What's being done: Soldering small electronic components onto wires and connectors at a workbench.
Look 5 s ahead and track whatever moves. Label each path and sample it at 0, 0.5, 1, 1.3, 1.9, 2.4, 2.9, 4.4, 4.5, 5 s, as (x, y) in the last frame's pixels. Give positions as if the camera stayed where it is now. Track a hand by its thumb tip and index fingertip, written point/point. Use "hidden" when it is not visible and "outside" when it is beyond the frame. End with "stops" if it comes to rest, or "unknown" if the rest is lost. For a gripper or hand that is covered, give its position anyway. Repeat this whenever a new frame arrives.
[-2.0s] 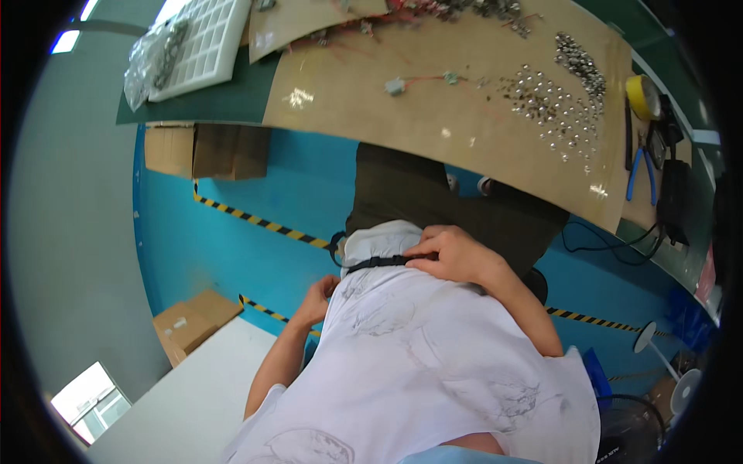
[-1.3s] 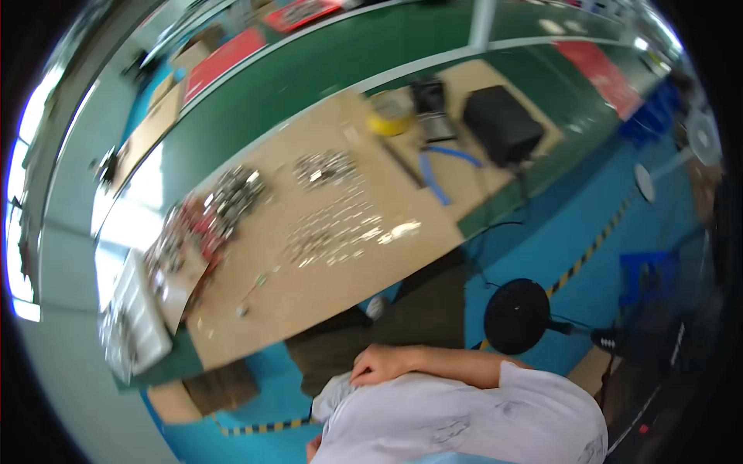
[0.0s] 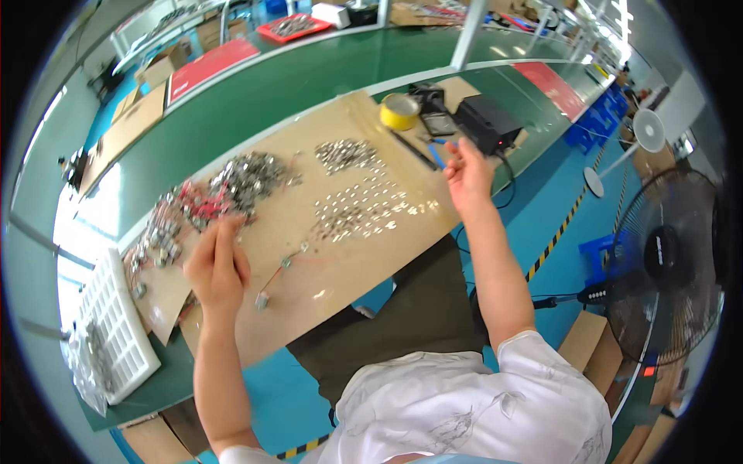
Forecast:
black soldering iron: (432, 102) (461, 102) (385, 179) (315, 208) (314, 213) (336, 220) (308, 223) (347, 252) stops
small circuit board with red wires and grey block: (279, 273) (279, 273) (283, 263) (284, 259) (283, 254) (285, 251) (282, 248) stops
left hand: (222, 223)/(241, 222) (281, 242)/(274, 240) (302, 255)/(295, 249) (301, 260)/(293, 256) (297, 253)/(292, 250) (295, 253)/(292, 250) (293, 251)/(289, 249) stops
right hand: (463, 138)/(458, 142) (480, 101)/(475, 104) (386, 189)/(380, 174) (317, 237)/(309, 228) (313, 229)/(299, 212) (338, 227)/(336, 202) (313, 238)/(300, 227) (352, 248)/(346, 241) stops

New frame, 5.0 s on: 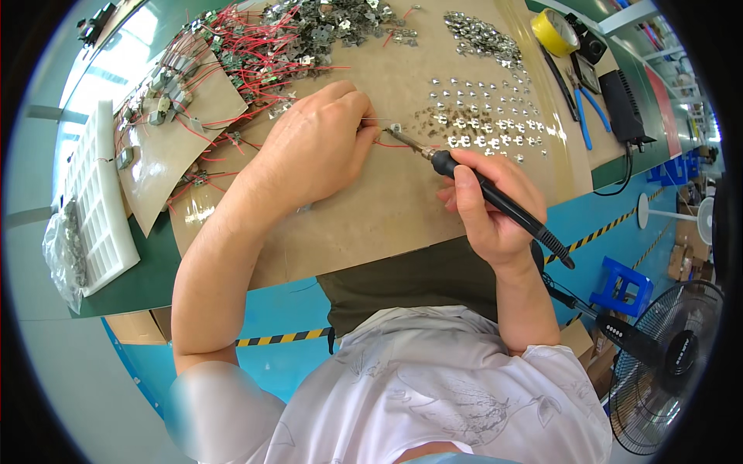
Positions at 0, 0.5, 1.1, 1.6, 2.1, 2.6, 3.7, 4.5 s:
black soldering iron: (478, 183) (486, 184) (485, 138) (471, 131) (445, 142) (438, 135) (529, 184) (522, 184)
small circuit board with red wires and grey block: (365, 125) (364, 124) (365, 125) (364, 125) (341, 134) (313, 113) (392, 121) (370, 96)
thin solder wire: hidden hidden hidden hidden hidden hidden (387, 125) (417, 134)
small square metal contact plate: (395, 129) (395, 129) (395, 129) (395, 129) (395, 129) (364, 102) hidden hidden
left hand: (367, 129)/(361, 124) (365, 129)/(357, 124) (365, 128)/(358, 127) (365, 130)/(359, 127) (342, 131)/(333, 130) (314, 107)/(306, 106) (396, 127)/(388, 122) (401, 136)/(391, 133)
right hand: (462, 170)/(457, 152) (472, 172)/(466, 152) (469, 144)/(465, 123) (450, 138)/(446, 118) (444, 152)/(430, 122) (435, 147)/(418, 121) (517, 173)/(510, 156) (503, 166)/(498, 156)

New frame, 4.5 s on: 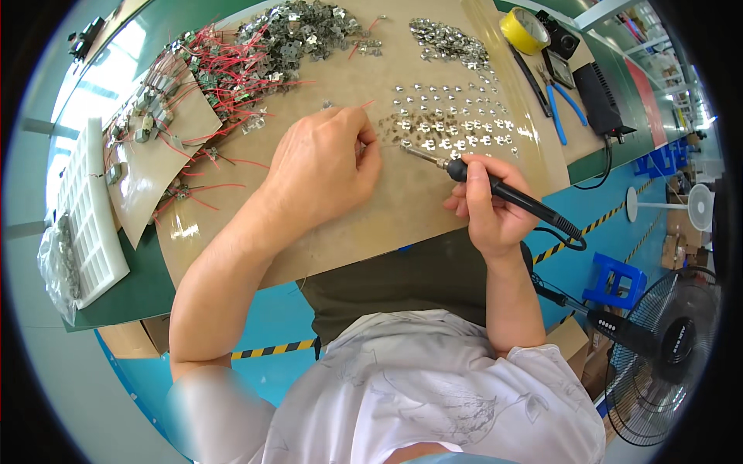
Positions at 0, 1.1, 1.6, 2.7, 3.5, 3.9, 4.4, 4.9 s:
small circuit board with red wires and grey block: (331, 106) (331, 106) (359, 106) (393, 149) (396, 148) stops
left hand: (368, 145)/(358, 142) (376, 147)/(367, 145) (345, 108)/(356, 93) (377, 150)/(370, 147) stops

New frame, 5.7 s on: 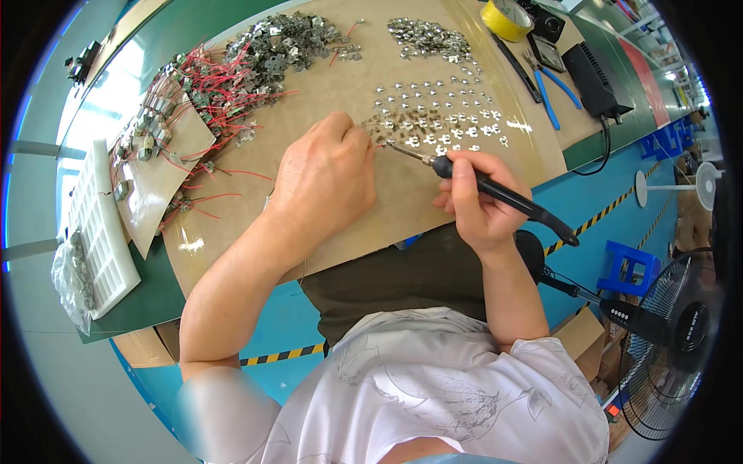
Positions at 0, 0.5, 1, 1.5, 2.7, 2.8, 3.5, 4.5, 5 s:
black soldering iron: (478, 181) (518, 126) (474, 39) (379, 44) (468, 40) (468, 40) (430, 76) (328, 118) (383, 109)
small circuit board with red wires and grey block: (375, 146) (272, 198) (290, 185) (297, 185) (137, 154) (126, 146) hidden hidden (72, 157)
thin solder wire: hidden (301, 280) (300, 285) (306, 285) hidden hidden hidden hidden (103, 282)
left hand: (369, 152)/(359, 154) (366, 162)/(361, 158) (371, 162)/(363, 162) (372, 166)/(366, 161) (154, 161)/(155, 160) (118, 158)/(118, 158) (68, 187)/(70, 188) (87, 202)/(87, 200) (52, 169)/(55, 165)
right hand: (452, 162)/(448, 154) (489, 106)/(486, 87) (447, 39)/(433, 20) (369, 53)/(351, 36) (425, 57)/(429, 23) (424, 57)/(429, 23) (395, 85)/(389, 58) (341, 142)/(322, 121) (383, 125)/(358, 111)

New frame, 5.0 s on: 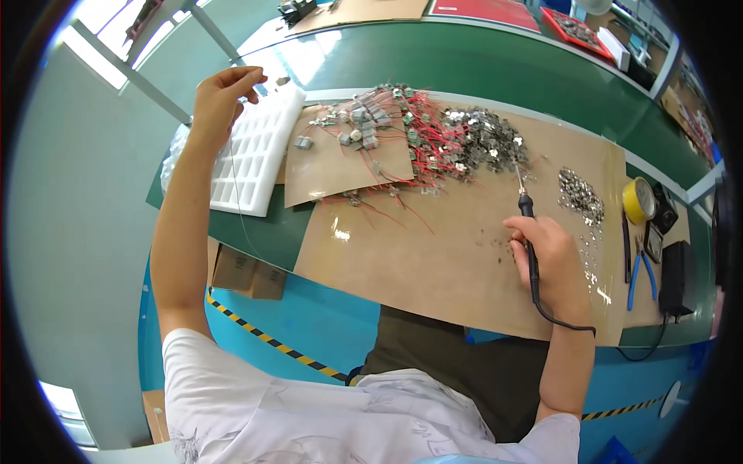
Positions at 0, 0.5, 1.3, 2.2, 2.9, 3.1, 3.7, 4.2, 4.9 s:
black soldering iron: (529, 232) (525, 228) (540, 222) (536, 249) (563, 300) (558, 300) (543, 295) stops
small circuit board with red wires and grey block: hidden (432, 260) (446, 251) (461, 254) stops
thin solder wire: (236, 186) hidden hidden hidden hidden (488, 237) stops
left hand: (261, 73)/(262, 72) (407, 240)/(426, 244) (418, 255)/(432, 245) (463, 198)/(454, 197) (486, 208)/(480, 207) (484, 219)/(478, 217) (476, 230)/(471, 229) stops
right hand: (523, 242)/(515, 224) (520, 240)/(510, 220) (526, 229)/(520, 209) (515, 251)/(521, 221) (563, 284)/(555, 277) (557, 285)/(550, 279) (539, 277)/(536, 269) stops

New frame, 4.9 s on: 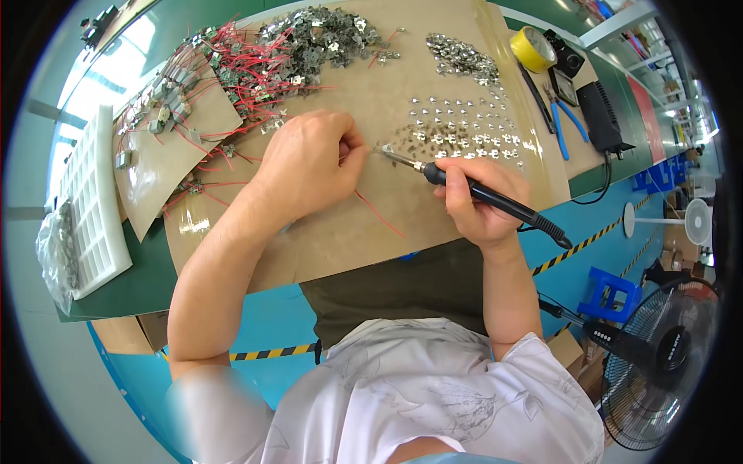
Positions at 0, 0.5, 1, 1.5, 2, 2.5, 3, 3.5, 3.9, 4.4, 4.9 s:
black soldering iron: (469, 187) (409, 193) (369, 185) (390, 173) (372, 185) (429, 193) (462, 208) (458, 204) (462, 216) (448, 219) (457, 207)
small circuit board with red wires and grey block: (356, 195) (356, 195) (351, 188) (355, 192) (339, 185) (337, 161) (348, 155) (350, 155) (358, 143) (354, 148) (357, 154)
left hand: (352, 151)/(345, 151) (303, 103)/(301, 111) (311, 150)/(324, 145) (331, 179)/(339, 172) (328, 154)/(321, 162) (340, 149)/(334, 146) (352, 150)/(341, 147) (354, 149)/(344, 148) (347, 149)/(339, 146) (342, 148)/(332, 146) (356, 150)/(344, 147)
right hand: (447, 168)/(443, 162) (384, 201)/(382, 164) (355, 194)/(353, 167) (364, 180)/(370, 152) (358, 192)/(355, 158) (396, 196)/(401, 159) (446, 194)/(443, 182) (439, 190)/(437, 174) (428, 190)/(434, 175) (418, 192)/(428, 177) (433, 189)/(435, 173)

